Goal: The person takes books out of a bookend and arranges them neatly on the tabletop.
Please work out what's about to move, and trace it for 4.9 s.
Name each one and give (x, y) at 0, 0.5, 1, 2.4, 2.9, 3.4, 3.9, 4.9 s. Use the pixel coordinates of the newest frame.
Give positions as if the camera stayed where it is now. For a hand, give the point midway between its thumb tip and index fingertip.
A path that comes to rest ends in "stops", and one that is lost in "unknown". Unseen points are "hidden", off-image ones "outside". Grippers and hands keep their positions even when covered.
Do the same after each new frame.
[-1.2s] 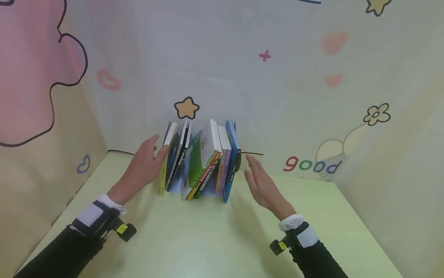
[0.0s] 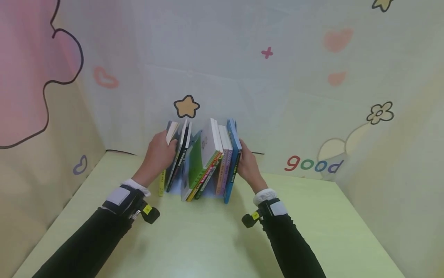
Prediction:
yellow and white storybook: (167, 154) (167, 154) (167, 155) (163, 158) (158, 166) (155, 171) (147, 179) (162, 197)
left hand: (181, 139) (179, 139) (177, 139) (169, 156) (162, 166) (156, 172) (145, 177) (153, 189)

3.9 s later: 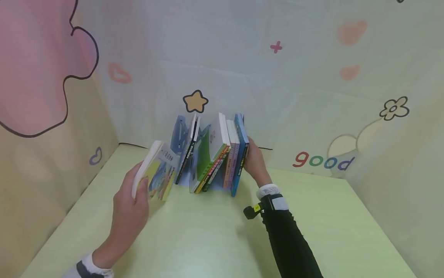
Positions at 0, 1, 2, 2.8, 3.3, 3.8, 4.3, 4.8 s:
yellow and white storybook: (157, 171) (171, 187) (200, 199) (211, 214) (212, 221) (212, 225) (219, 231) (242, 230)
left hand: (156, 168) (163, 179) (189, 179) (199, 182) (200, 185) (200, 190) (201, 194) (190, 181)
right hand: (244, 142) (244, 140) (251, 159) (232, 190) (224, 204) (223, 211) (228, 214) (250, 210)

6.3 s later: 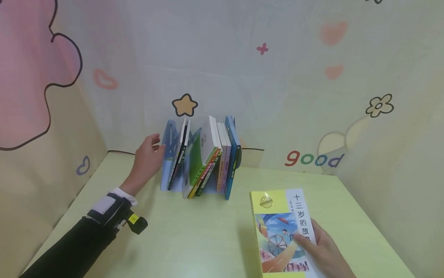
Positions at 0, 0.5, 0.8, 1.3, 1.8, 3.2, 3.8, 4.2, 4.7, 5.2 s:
yellow and white storybook: (283, 236) (272, 248) (266, 252) (263, 257) (265, 261) stops
right hand: (296, 217) (282, 232) (277, 238) (273, 244) (274, 248) (280, 258) (279, 237) (288, 193) (275, 147) (247, 129)

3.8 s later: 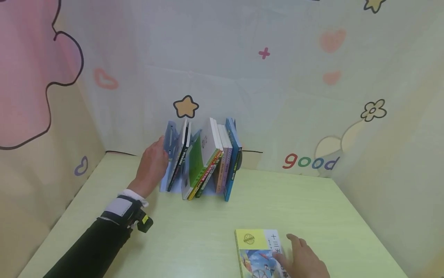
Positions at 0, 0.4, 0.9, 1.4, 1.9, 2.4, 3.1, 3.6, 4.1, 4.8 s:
blue book with cartoon rabbit: (233, 158) (233, 158) (233, 158) (233, 158) (233, 158) (233, 159) (234, 159) (236, 160) (239, 162) (249, 180)
right hand: (279, 238) (288, 194) (276, 149) (248, 131) (232, 129) (233, 137) (236, 139) (240, 140) (246, 150) (258, 180)

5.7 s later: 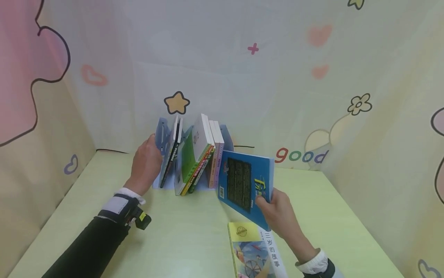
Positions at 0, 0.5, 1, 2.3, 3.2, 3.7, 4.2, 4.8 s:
blue book with cartoon rabbit: (246, 188) (253, 194) (257, 201) (230, 221) (221, 219) (216, 216) (211, 214) (211, 204)
left hand: (164, 142) (165, 142) (165, 141) (217, 200) (229, 231) (225, 225) (217, 218) (210, 202)
right hand: (255, 187) (267, 192) (276, 196) (254, 202) (250, 196) (249, 194) (250, 187) (248, 179)

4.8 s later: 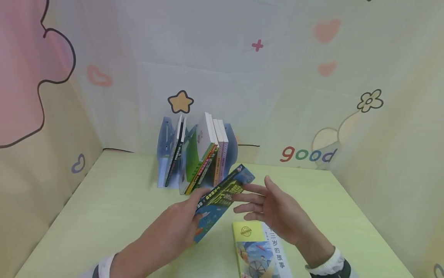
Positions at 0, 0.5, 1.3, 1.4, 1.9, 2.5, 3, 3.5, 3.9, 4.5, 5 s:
blue book with cartoon rabbit: (214, 204) (205, 211) (190, 224) (188, 224) (183, 231) (194, 242) (200, 250) (198, 253) (198, 255) (197, 258) (197, 260)
left hand: (213, 201) (204, 193) (181, 200) (178, 202) (172, 209) (183, 220) (187, 231) (187, 237) (184, 238) (182, 241) (180, 246)
right hand: (252, 178) (256, 169) (249, 137) (246, 137) (234, 139) (232, 142) stops

